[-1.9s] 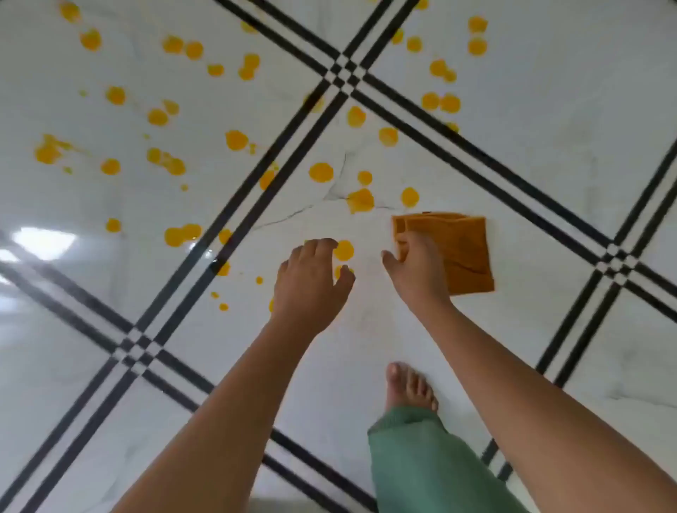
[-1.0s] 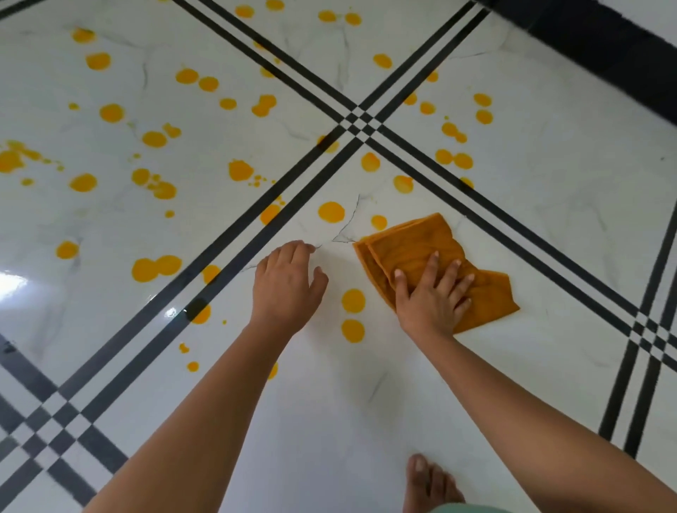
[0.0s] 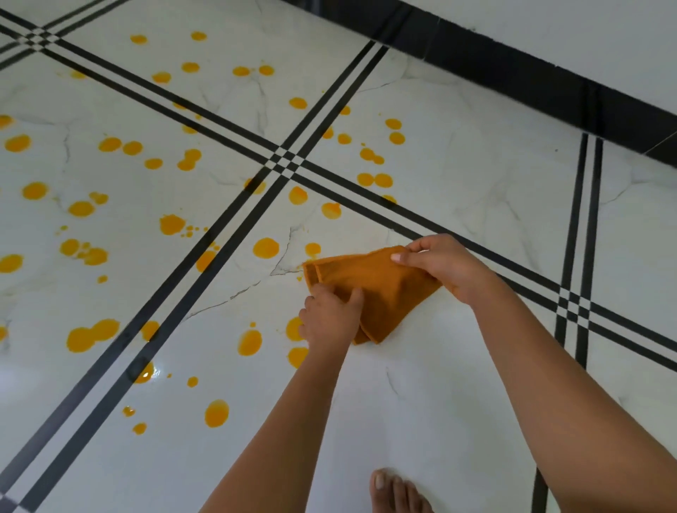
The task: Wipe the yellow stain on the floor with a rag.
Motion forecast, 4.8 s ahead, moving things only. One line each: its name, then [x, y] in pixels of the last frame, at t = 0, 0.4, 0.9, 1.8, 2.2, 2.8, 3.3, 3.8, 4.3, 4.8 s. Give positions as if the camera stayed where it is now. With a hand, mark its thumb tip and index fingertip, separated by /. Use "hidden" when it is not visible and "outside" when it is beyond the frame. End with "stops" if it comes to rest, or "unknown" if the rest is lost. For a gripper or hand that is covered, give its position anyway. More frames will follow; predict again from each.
orange cleaning rag: [370, 290] [396, 249] [362, 299] [303, 267] [254, 277] [235, 280] [133, 300] [109, 366] [128, 353] [215, 392]
left hand: [357, 286]/[328, 291] [362, 242]/[339, 241] [334, 339]/[331, 319] [183, 325]/[165, 292] [179, 320]/[163, 290] [130, 359]/[113, 329] [35, 405]/[7, 376] outside [26, 453]/outside [100, 426]/[79, 385]
right hand: [391, 253]/[398, 254] [424, 199]/[419, 194] [402, 298]/[410, 302] [277, 298]/[274, 268] [224, 289]/[232, 250] [214, 292]/[207, 255] [102, 319]/[102, 286] [126, 392]/[84, 379] [101, 387]/[102, 342] [222, 431]/[175, 406]

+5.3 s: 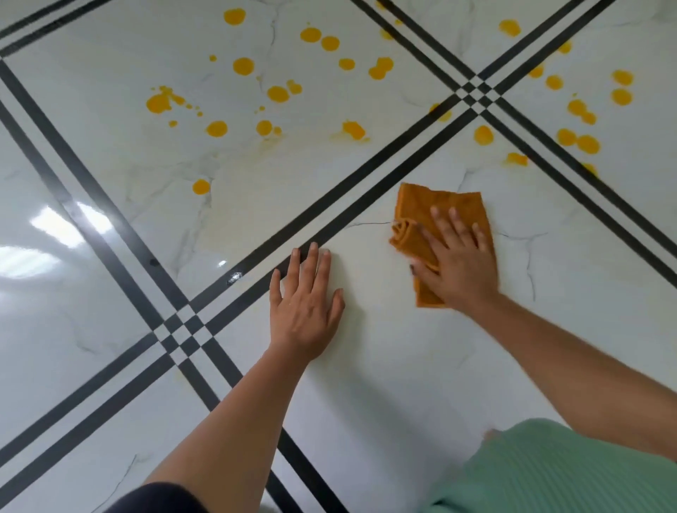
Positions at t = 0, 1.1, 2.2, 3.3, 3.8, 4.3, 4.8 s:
orange cleaning rag: [443, 245] [484, 208] [473, 169] [514, 168] [540, 129] [573, 150] [589, 129]
left hand: [338, 289]/[322, 245] [396, 242]/[379, 205] [521, 165]/[498, 127] [556, 184]/[567, 151] [592, 134]/[586, 100] [616, 162]/[613, 129] [626, 154]/[641, 122]
right hand: [411, 255]/[418, 218] [441, 215]/[461, 180] [551, 210]/[551, 182] [583, 195]/[610, 174] [624, 169]/[648, 148] [635, 167]/[639, 155] [643, 154]/[647, 147]

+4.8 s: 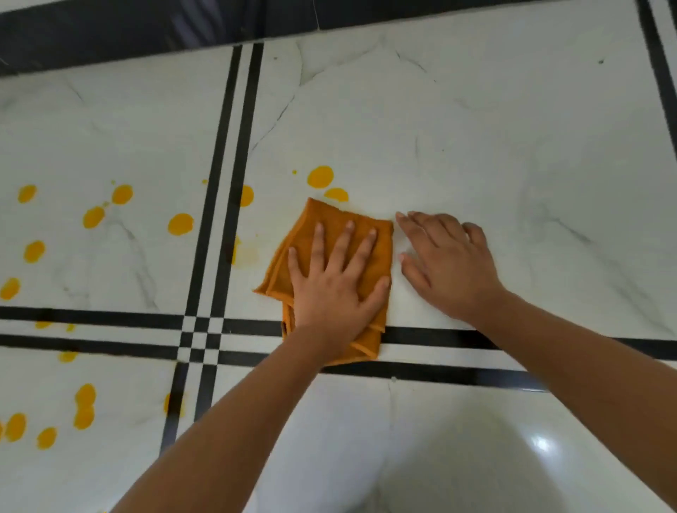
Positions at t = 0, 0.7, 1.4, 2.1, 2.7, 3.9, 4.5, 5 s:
orange cleaning rag: [330, 280] [294, 174] [244, 170] [188, 230] [197, 312] [185, 390] [140, 412] outside
left hand: [386, 275]/[371, 225] [346, 162]/[327, 126] [288, 153]/[272, 121] [234, 212]/[213, 179] [245, 293]/[198, 258] [77, 489]/[58, 456] outside outside
right hand: [403, 255]/[405, 223] [385, 224]/[401, 189] [321, 178]/[332, 143] [280, 205]/[283, 169] [214, 260]/[224, 240] [125, 426]/[166, 375] [107, 457]/[101, 400] outside

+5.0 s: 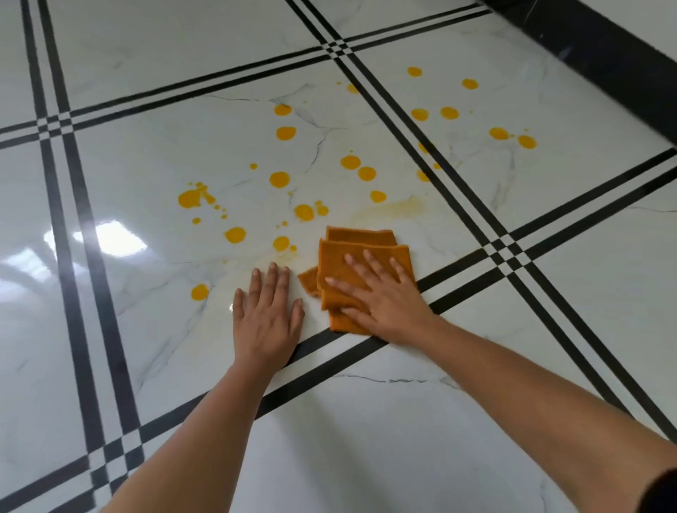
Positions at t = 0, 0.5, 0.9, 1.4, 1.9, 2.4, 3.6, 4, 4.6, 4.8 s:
orange cleaning rag: [361, 279] [379, 258] [324, 287] [317, 265] [235, 246] [232, 299] [372, 269] [369, 268] [388, 230] [428, 222]
left hand: [298, 300]/[282, 264] [281, 309]/[267, 270] [268, 310]/[252, 271] [210, 310]/[187, 275] [175, 306]/[152, 275] [171, 337]/[147, 301] [299, 311]/[279, 272] [325, 269]/[302, 237] [438, 234]/[401, 196] [473, 234]/[449, 195]
right hand: [343, 301]/[333, 263] [340, 270]/[351, 237] [299, 313]/[294, 273] [278, 265]/[304, 225] [192, 266]/[198, 228] [195, 321]/[186, 289] [332, 272]/[342, 240] [340, 272]/[337, 237] [463, 240]/[454, 212] [512, 218]/[493, 201]

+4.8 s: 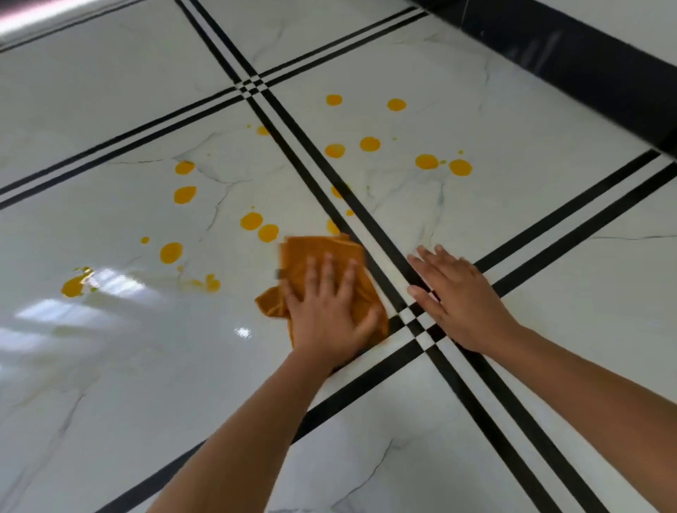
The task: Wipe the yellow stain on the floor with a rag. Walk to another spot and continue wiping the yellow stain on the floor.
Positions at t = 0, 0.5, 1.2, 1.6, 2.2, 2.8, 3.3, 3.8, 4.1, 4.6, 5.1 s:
orange cleaning rag: [326, 293] [400, 227] [440, 209] [463, 169] [491, 152] [600, 226] [628, 276] [624, 308] hidden hidden hidden
left hand: [378, 303]/[353, 254] [447, 238]/[434, 200] [488, 225]/[469, 186] [495, 197]/[500, 164] [526, 180]/[530, 149] [641, 266]/[654, 225] [672, 329]/outside [638, 320]/[592, 248] outside unknown
right hand: [412, 288]/[408, 255] [499, 252]/[497, 227] [514, 215]/[513, 196] [514, 214]/[515, 193] [517, 214]/[520, 200] outside outside [660, 299]/[657, 305] unknown

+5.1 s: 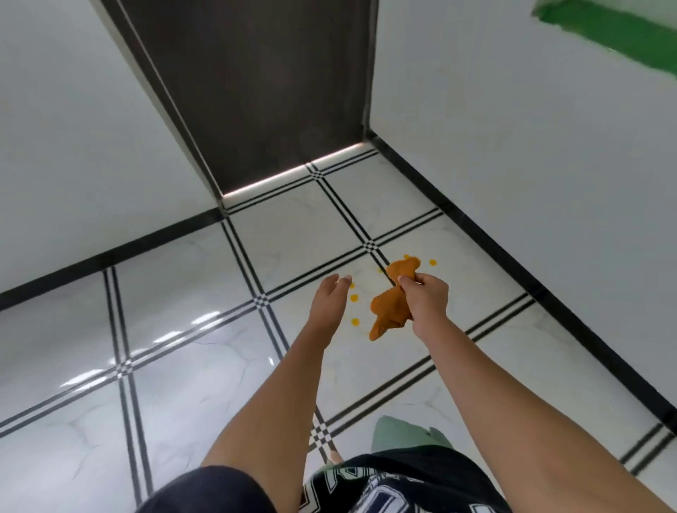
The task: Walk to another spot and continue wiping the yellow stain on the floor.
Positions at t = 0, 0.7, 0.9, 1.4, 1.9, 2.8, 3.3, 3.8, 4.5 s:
orange cleaning rag: [394, 299] [282, 174] [289, 153] [329, 126] [407, 194] [422, 259] [423, 280] [420, 294] [365, 330]
left hand: [348, 274]/[339, 272] [256, 147]/[258, 154] [273, 124]/[276, 132] [340, 111]/[345, 120] [415, 180]/[416, 186] [433, 242]/[444, 242] [427, 256]/[439, 260] [419, 276]/[430, 281] [398, 303]/[410, 311]
right hand: [401, 277]/[398, 281] [290, 157]/[288, 159] [296, 137]/[298, 144] [342, 121]/[341, 117] [415, 196]/[419, 199] [418, 249]/[429, 253] [425, 272]/[436, 278] [422, 283]/[433, 291] [377, 325]/[377, 339]

